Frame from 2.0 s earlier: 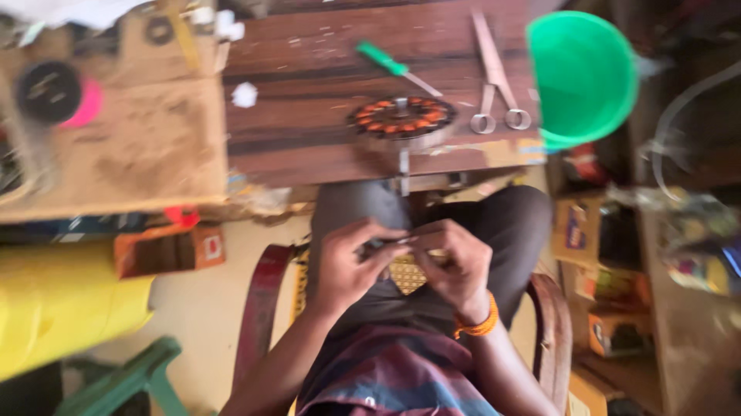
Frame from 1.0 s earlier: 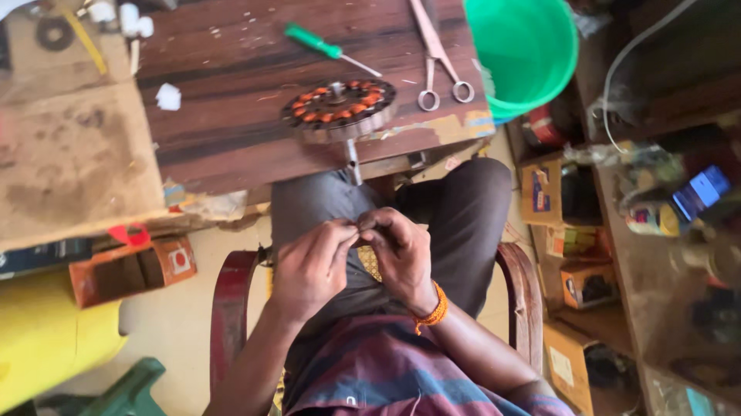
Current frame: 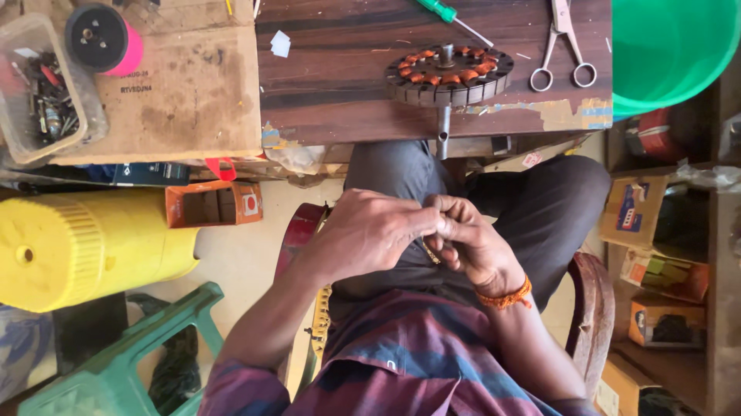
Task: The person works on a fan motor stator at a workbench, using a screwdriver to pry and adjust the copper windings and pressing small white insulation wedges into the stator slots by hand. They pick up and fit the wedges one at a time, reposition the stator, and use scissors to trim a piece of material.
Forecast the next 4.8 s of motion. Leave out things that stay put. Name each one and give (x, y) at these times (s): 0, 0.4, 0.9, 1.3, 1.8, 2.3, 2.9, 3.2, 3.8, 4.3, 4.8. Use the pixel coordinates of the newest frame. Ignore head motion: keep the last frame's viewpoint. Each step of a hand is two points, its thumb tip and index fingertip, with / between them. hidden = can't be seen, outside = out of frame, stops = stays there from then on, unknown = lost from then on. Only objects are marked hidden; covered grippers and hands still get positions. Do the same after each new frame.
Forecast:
fan motor stator with copper windings: (448, 76) (448, 76) (475, 48) (470, 49) (463, 45) (463, 48) (455, 43) (467, 42) (482, 23) (488, 20) (489, 16)
small white insulation wedge: (457, 202) (480, 194) (565, 156) (505, 42) (491, 53) (488, 50) (486, 53) (487, 51) (481, 34) (484, 39) (479, 34)
left hand: (427, 232)/(430, 227) (449, 137)/(473, 83) (464, 64)/outside (465, 61)/outside (462, 64)/(482, 3) (453, 61)/(474, 18) (472, 69)/outside (471, 63)/(471, 19) (474, 58)/(465, 22) (467, 63)/(451, 54) (466, 59)/(455, 46)
right hand: (439, 219)/(437, 227) (487, 198)/(478, 189) (561, 158)/(570, 154) (515, 52)/(528, 42) (509, 49)/(506, 49) (501, 55)/(503, 42) (495, 57)/(505, 44) (497, 58)/(510, 47) (500, 41)/(500, 36) (499, 47)/(496, 38) (493, 40)/(481, 30)

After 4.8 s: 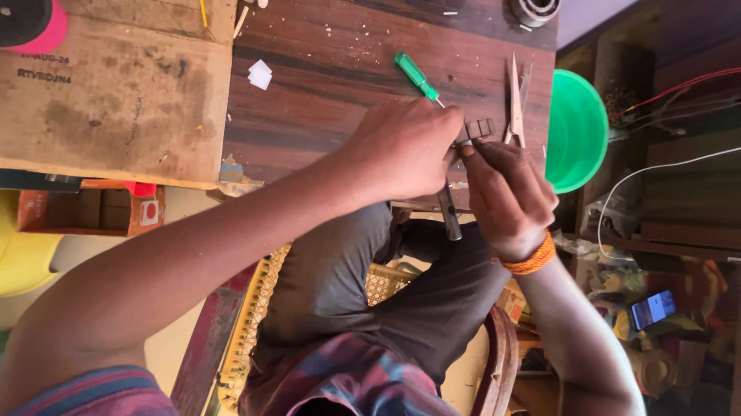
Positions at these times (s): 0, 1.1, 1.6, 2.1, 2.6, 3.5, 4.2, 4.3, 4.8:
fan motor stator with copper windings: (475, 131) (458, 148) (455, 173) (449, 194) (425, 178) (428, 178) (450, 113) stops
small white insulation wedge: (465, 143) (461, 161) (457, 186) hidden hidden hidden hidden hidden hidden
left hand: (444, 152)/(434, 138) (453, 174)/(450, 130) (455, 193)/(451, 153) (447, 207)/(445, 179) (413, 222)/(432, 183) (425, 231)/(426, 186) (442, 133)/(450, 83) (440, 132)/(444, 90) (435, 129)/(436, 93)
right hand: (473, 150)/(470, 143) (453, 174)/(486, 130) (450, 194)/(473, 147) (443, 207)/(464, 176) (437, 214)/(452, 180) (445, 212)/(450, 189) (469, 145)/(474, 118) (472, 156)/(472, 120) (465, 171)/(466, 116)

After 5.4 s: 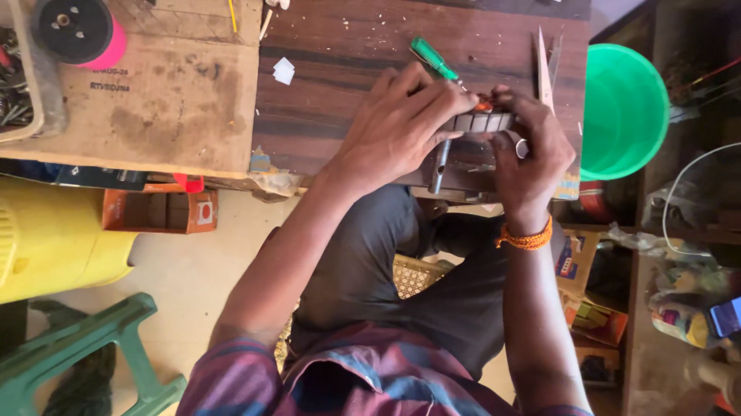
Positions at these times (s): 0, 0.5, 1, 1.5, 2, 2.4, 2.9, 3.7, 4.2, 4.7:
fan motor stator with copper windings: (475, 119) (457, 121) (455, 124) (459, 125) (466, 128) (462, 129) (462, 128) (462, 126) (461, 128) (462, 121)
green-handled screwdriver: (445, 70) (445, 70) (445, 70) (445, 70) (497, 38) (573, 190) (540, 165) (522, 195) (538, 174) (539, 185)
left hand: (455, 139)/(469, 99) (460, 149)/(452, 108) (465, 151)/(449, 118) (424, 147)/(453, 114) (449, 152)/(476, 119) (462, 146)/(462, 120) (457, 156)/(467, 118) (447, 150)/(460, 122) (439, 158)/(460, 119) (421, 134)/(453, 107)
right hand: (493, 131)/(509, 96) (495, 146)/(493, 111) (481, 172)/(493, 119) (507, 59)/(497, 49) (491, 59)/(497, 27) (586, 192)/(603, 189) (543, 161)/(569, 159) (513, 166)/(521, 172) (545, 172)/(544, 163) (523, 180)/(546, 171)

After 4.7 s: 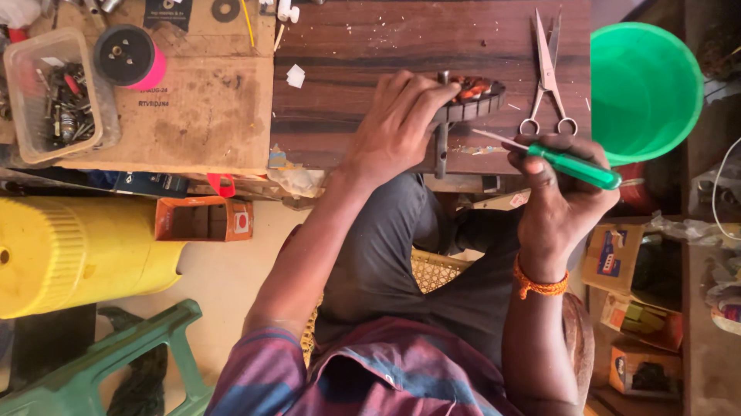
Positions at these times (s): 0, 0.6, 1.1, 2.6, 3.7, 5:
fan motor stator with copper windings: (463, 99) (459, 98) (456, 93) (449, 104) (468, 90) (464, 115)
green-handled screwdriver: (544, 155) (534, 137) (498, 166) (531, 159) (449, 54) (449, 54)
left hand: (426, 118)/(451, 85) (435, 124)/(463, 86) (439, 114)/(477, 88) (460, 121)/(485, 68) (448, 136)/(451, 97) (453, 141)/(447, 89)
right hand: (527, 151)/(551, 141) (511, 132)/(534, 122) (478, 154)/(503, 146) (515, 145)/(526, 134) (477, 133)/(474, 89) (472, 133)/(500, 82)

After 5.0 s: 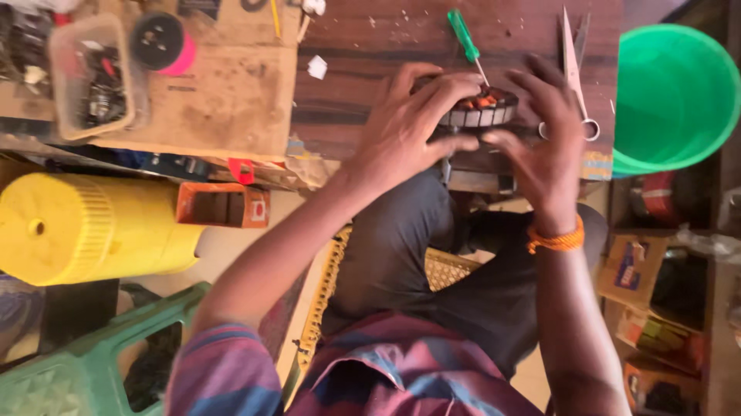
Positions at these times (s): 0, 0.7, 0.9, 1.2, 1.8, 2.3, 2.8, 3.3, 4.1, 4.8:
fan motor stator with copper windings: (475, 110) (428, 113) stops
steel scissors: (573, 76) (574, 75) (574, 75) (572, 108) (551, 249) (438, 255) (439, 252) (505, 250) (529, 113) (529, 113)
small white insulation wedge: hidden (323, 68) (354, 68) (372, 142) (395, 186) (424, 210) (424, 210) (427, 199) (403, 238) hidden
left hand: (467, 138)/(464, 85) (341, 73)/(326, 49) (368, 86)/(357, 58) (374, 171)/(368, 142) (388, 182)/(389, 177) (421, 206)/(423, 205) (422, 206)/(422, 208) (420, 203)/(428, 192) (401, 226)/(398, 217) (406, 218)/(402, 207)
right hand: (487, 131)/(518, 80) (561, 128)/(587, 101) (576, 129)/(592, 110) (582, 157)/(599, 141) (492, 277)/(486, 252) (433, 325)/(418, 280) (432, 318)/(419, 279) (489, 312)/(483, 273) (429, 249)/(429, 231) (425, 261)/(425, 252)

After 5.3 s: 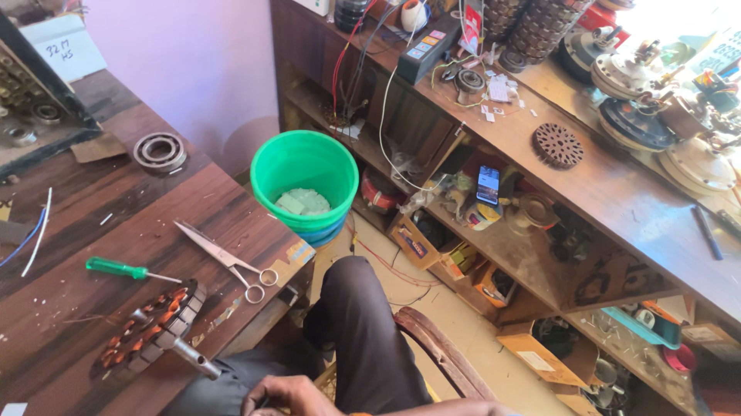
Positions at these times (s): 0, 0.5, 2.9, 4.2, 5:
fan motor stator with copper windings: (154, 328) (154, 328) (154, 328) (151, 299) (144, 290)
small white insulation wedge: hidden hidden hidden (194, 267) (177, 267)
left hand: (245, 397)/(234, 393) (248, 383)/(237, 378) outside/(228, 412) (181, 295)/(146, 262) (169, 286)/(147, 262)
right hand: (249, 415)/(247, 414) (261, 405)/(254, 396) outside (205, 260)/(204, 257) (194, 262)/(185, 260)

